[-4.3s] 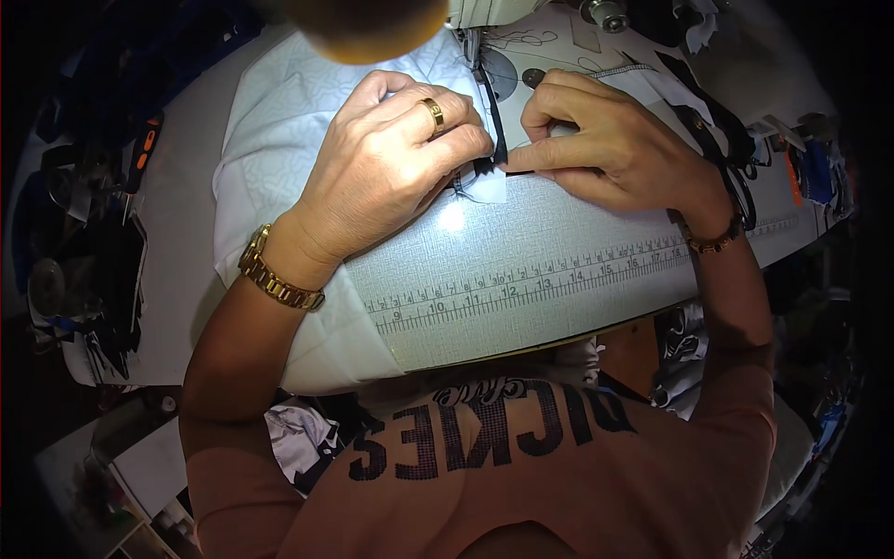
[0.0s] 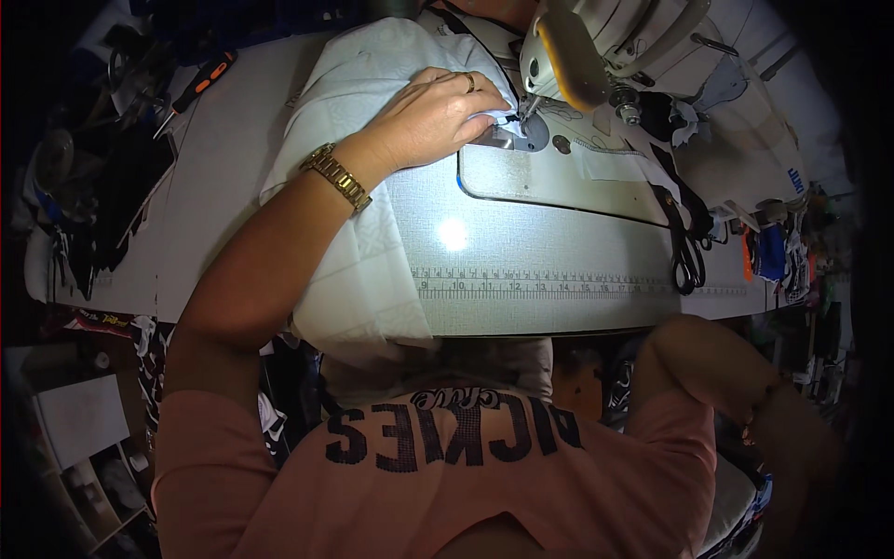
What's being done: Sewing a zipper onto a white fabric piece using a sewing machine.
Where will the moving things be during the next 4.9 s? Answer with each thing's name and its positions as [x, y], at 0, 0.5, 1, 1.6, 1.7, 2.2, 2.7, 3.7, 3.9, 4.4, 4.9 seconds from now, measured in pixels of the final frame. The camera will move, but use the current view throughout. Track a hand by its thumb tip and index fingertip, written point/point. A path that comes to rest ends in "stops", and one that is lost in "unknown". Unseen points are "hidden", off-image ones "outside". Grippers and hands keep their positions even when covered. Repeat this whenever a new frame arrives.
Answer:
white fabric piece with black zipper: [349, 119] [336, 122] [349, 118] [333, 222] [314, 238] [319, 145] [305, 139] [354, 182] [370, 170] [378, 176] [397, 208]
large black scissors: [679, 238] [679, 238] [679, 238] [679, 238] [679, 238] [688, 222] [635, 188] [660, 204] [662, 193] [671, 214] [671, 214]
white fabric strip with stitched edge: [622, 166] [622, 166] [622, 166] [622, 166] [622, 166] [622, 166] [558, 147] [630, 163] stops
left hand: [488, 119]/[498, 108] [508, 147]/[500, 111] [497, 124]/[499, 108] [431, 92]/[432, 81] [430, 116]/[435, 104] [456, 139]/[456, 127] [457, 138]/[457, 125] [431, 77]/[448, 80] [419, 62]/[444, 64] [400, 70]/[428, 53] [438, 144]/[450, 134]

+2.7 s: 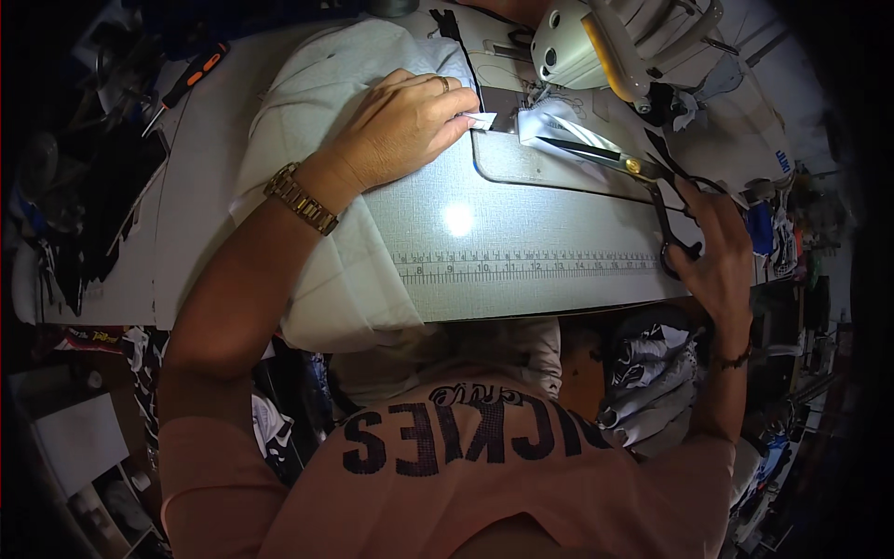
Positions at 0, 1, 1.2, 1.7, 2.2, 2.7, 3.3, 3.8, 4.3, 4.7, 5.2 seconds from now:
white fabric piece with black zipper: [314, 126] [375, 167] [396, 154] [401, 159] [416, 194] [426, 195] [431, 189] [419, 196] [427, 231] [438, 240] [463, 247]
large black scissors: [643, 170] [657, 186] [662, 175] [673, 194] stops
white fabric strip with stitched edge: [566, 133] [644, 148] [644, 148] [644, 148] [644, 148] [644, 148] [644, 148] [644, 148] [623, 128] [577, 141] [545, 155]
left hand: [468, 125]/[467, 112] [447, 63]/[461, 67] [438, 48]/[459, 51] [412, 57]/[440, 40] [450, 131]/[460, 121] [463, 121]/[473, 114] [465, 112]/[464, 103] [437, 63]/[445, 60] [460, 136]/[459, 126] [482, 132]/[482, 111] [535, 147]/[522, 133]
right hand: [688, 241]/[689, 179] [678, 239]/[678, 202] [662, 214]/[658, 174] [537, 141]/[523, 104] [523, 164]/[524, 149] [539, 145]/[531, 124] [524, 156]/[530, 138] [544, 246]/[502, 173] [629, 113]/[635, 101] [597, 123]/[588, 119] [548, 143]/[542, 128]

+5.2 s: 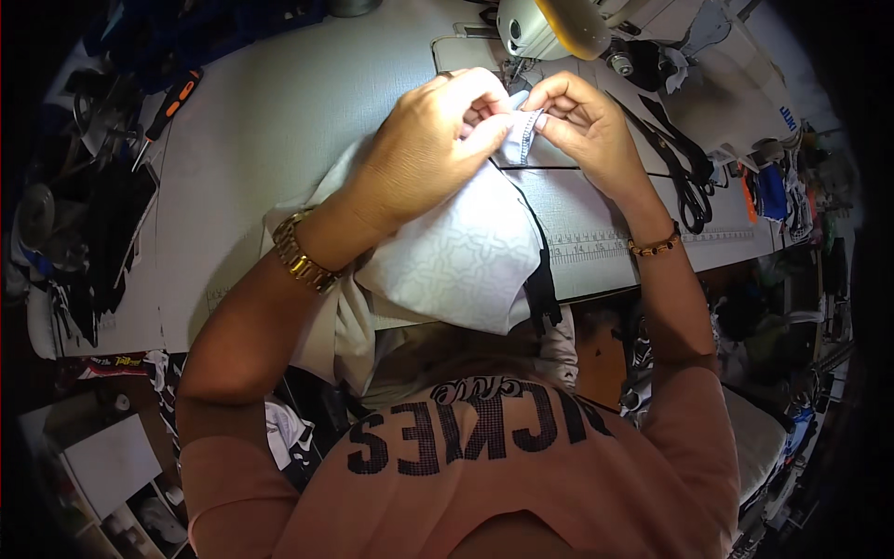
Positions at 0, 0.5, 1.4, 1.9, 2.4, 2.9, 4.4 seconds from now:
white fabric piece with black zipper: [440, 252] [440, 252] [440, 252] [440, 252] [440, 252] [413, 290] [421, 296]
white fabric strip with stitched edge: [521, 136] [507, 134] [505, 120] [513, 107] [533, 93] [676, 313] hidden
left hand: [513, 128]/[499, 115] [496, 116]/[494, 108] [482, 109]/[478, 99] [454, 76]/[461, 82] [443, 88]/[435, 77] [447, 191]/[415, 168] [354, 155]/[368, 106]
right hand: [531, 121]/[523, 106] [527, 130]/[520, 96] [527, 119]/[516, 111] [562, 104]/[548, 100] [603, 92]/[592, 72] [697, 266]/[668, 243] [471, 285]/[450, 246]

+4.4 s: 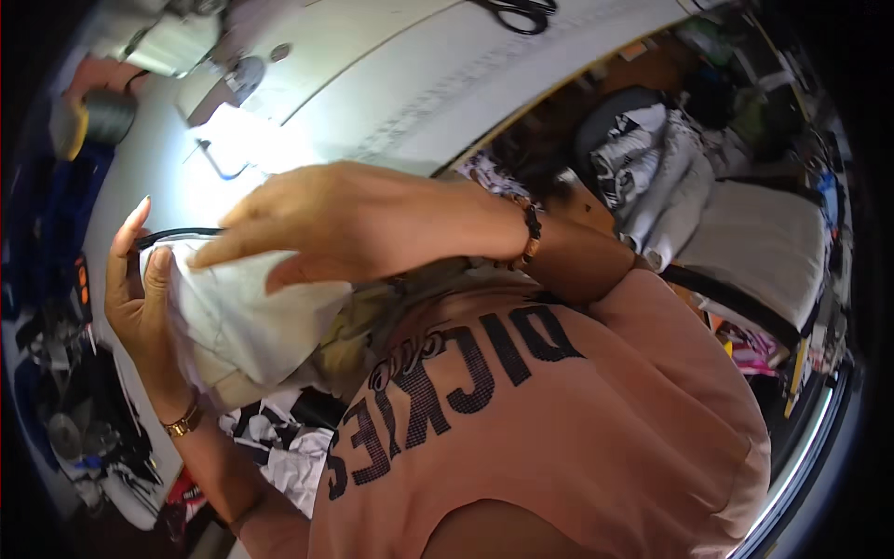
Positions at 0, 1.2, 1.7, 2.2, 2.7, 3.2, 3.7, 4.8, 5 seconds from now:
white fabric piece with black zipper: [244, 319] [253, 237] [250, 227] [243, 238] [259, 248] [241, 244] [240, 231] [241, 254] [240, 244]
left hand: [161, 249]/[145, 210] [232, 136]/[224, 130] [227, 145]/[223, 137] [229, 136]/[217, 119] [235, 159]/[233, 143] [238, 135]/[243, 120] [233, 123]/[238, 105] [277, 159]/[257, 135] [269, 167]/[238, 148]
right hand: [277, 278]/[218, 275] [377, 248]/[327, 208] [380, 263]/[333, 230] [393, 248]/[349, 220] [335, 129]/[292, 127] [306, 96]/[272, 106] [297, 86]/[261, 91] [326, 121]/[297, 123] [361, 168]/[343, 176]

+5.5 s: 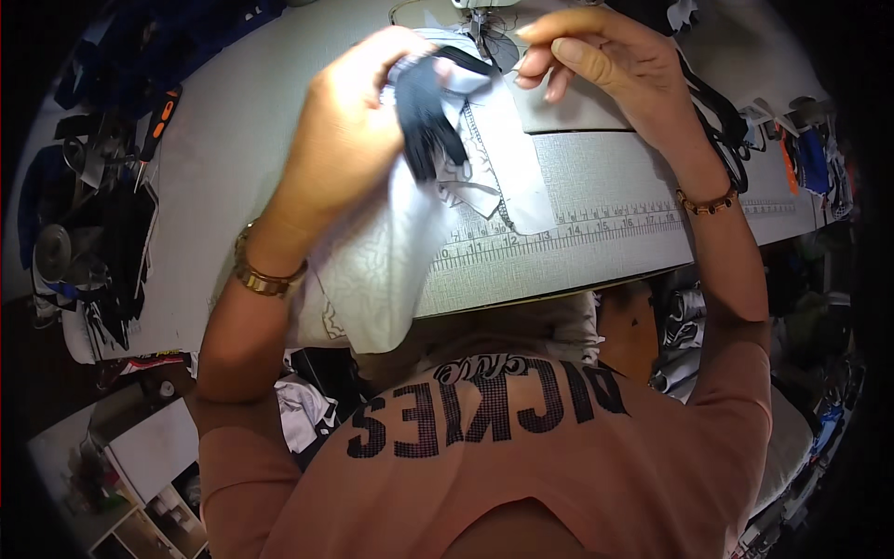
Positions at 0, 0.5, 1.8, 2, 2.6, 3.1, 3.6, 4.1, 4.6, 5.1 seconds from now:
white fabric piece with black zipper: [405, 217] [397, 195] [392, 157] [390, 155] [384, 154] [371, 176] [375, 186] [371, 186] [371, 202] [369, 200]
left hand: [455, 74]/[436, 54] [403, 45]/[410, 76] [464, 157]/[486, 142] [475, 153]/[489, 138] [479, 167]/[490, 158] [468, 138]/[478, 127] [426, 70]/[443, 58] [408, 62]/[438, 55] [458, 96]/[454, 85] [426, 102]/[446, 63]
right hand: [562, 73]/[521, 35] [516, 107]/[498, 97] [560, 253]/[518, 210] [566, 267]/[523, 226] [579, 213]/[543, 178] [538, 119]/[511, 99] [540, 97]/[514, 81] [525, 195]/[498, 174] [554, 193]/[542, 178] [499, 81]/[491, 68]

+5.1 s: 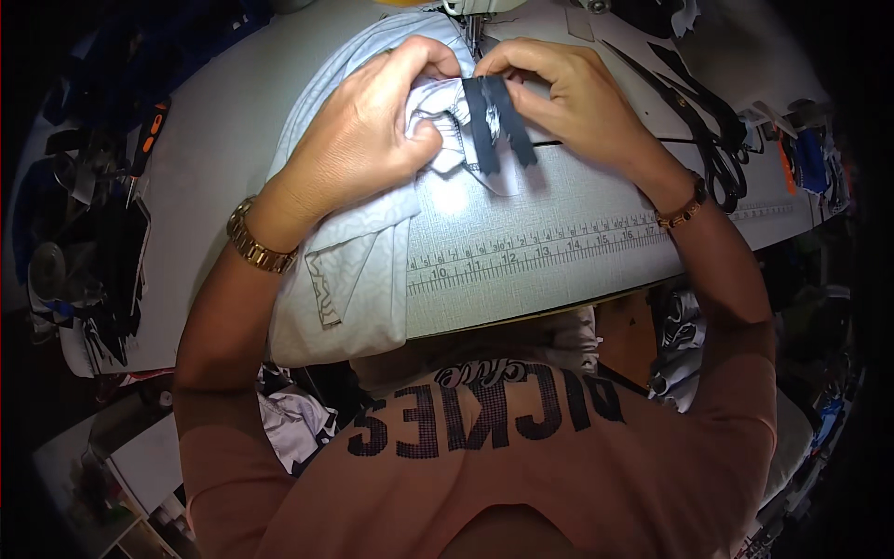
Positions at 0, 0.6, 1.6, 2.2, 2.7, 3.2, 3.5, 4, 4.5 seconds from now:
white fabric piece with black zipper: [363, 217] [368, 216] [364, 220] [360, 226] [359, 243] [359, 210] [349, 191] [345, 172] [347, 173]
left hand: [420, 113]/[439, 72] [465, 99]/[448, 81] [440, 131]/[464, 124] [435, 99]/[454, 91] [446, 152]/[465, 140] [455, 126]/[470, 111] [447, 91]/[454, 78] [435, 65]/[442, 53] [434, 71]/[454, 28]
right hand: [495, 90]/[487, 76] [496, 86]/[515, 83] [557, 273]/[508, 213] [561, 281]/[506, 222] [552, 160]/[521, 131] [536, 119]/[513, 100] [532, 102]/[504, 84] [541, 102]/[514, 86] unknown

